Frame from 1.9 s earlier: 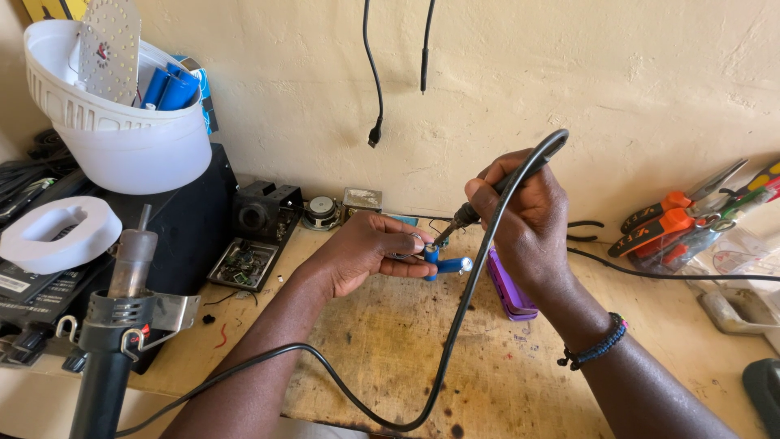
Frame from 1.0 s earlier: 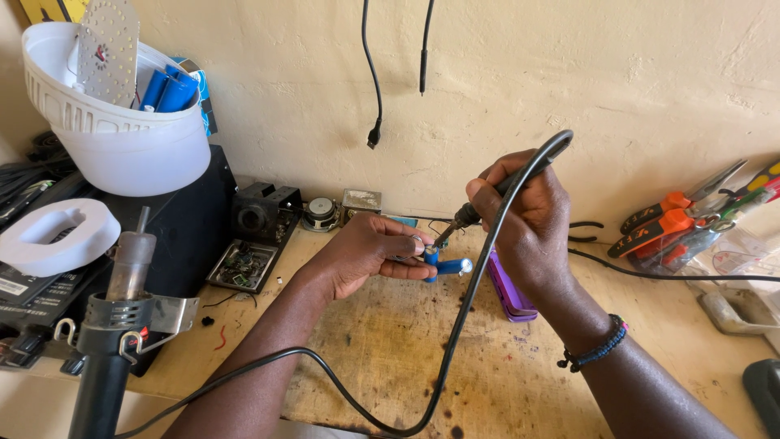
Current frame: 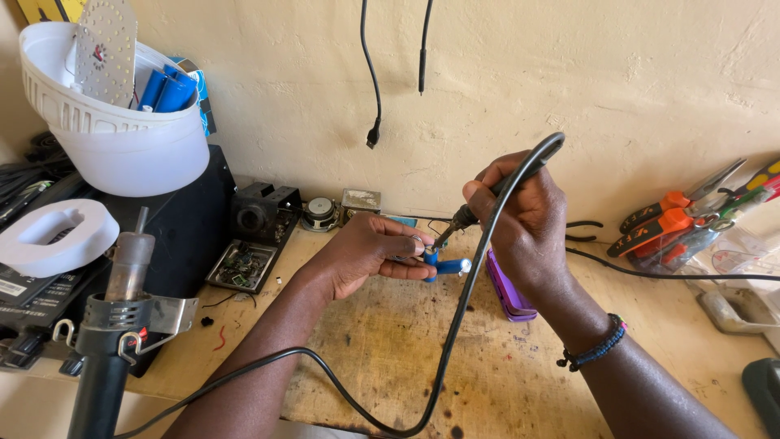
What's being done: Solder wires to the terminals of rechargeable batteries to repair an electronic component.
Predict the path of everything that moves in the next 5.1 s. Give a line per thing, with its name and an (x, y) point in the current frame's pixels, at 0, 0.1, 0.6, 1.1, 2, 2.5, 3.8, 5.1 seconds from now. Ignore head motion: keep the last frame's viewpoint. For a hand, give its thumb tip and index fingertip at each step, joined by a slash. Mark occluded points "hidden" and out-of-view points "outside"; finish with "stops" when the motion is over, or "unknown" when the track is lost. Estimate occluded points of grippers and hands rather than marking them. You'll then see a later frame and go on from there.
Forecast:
blue battery cell pack: (441, 266) (441, 265) (441, 266) (441, 266) (441, 265) (440, 267) (440, 266) (451, 293)
small coil of solder wire: (402, 259) (402, 258) (402, 258) (402, 259) (403, 258) (402, 259) (404, 252) (355, 281)
left hand: (423, 250)/(433, 240) (423, 250)/(433, 240) (424, 250)/(434, 239) (423, 248)/(433, 239) (423, 250)/(434, 239) (425, 250)/(435, 238) (422, 237)/(435, 235) (383, 240)/(377, 244)
right hand: (468, 185)/(482, 186) (472, 183)/(488, 185) (470, 185)/(482, 185) (467, 186)/(480, 187) (467, 186)/(481, 187) (464, 191)/(478, 192) (466, 186)/(479, 189) (483, 172)/(495, 176)

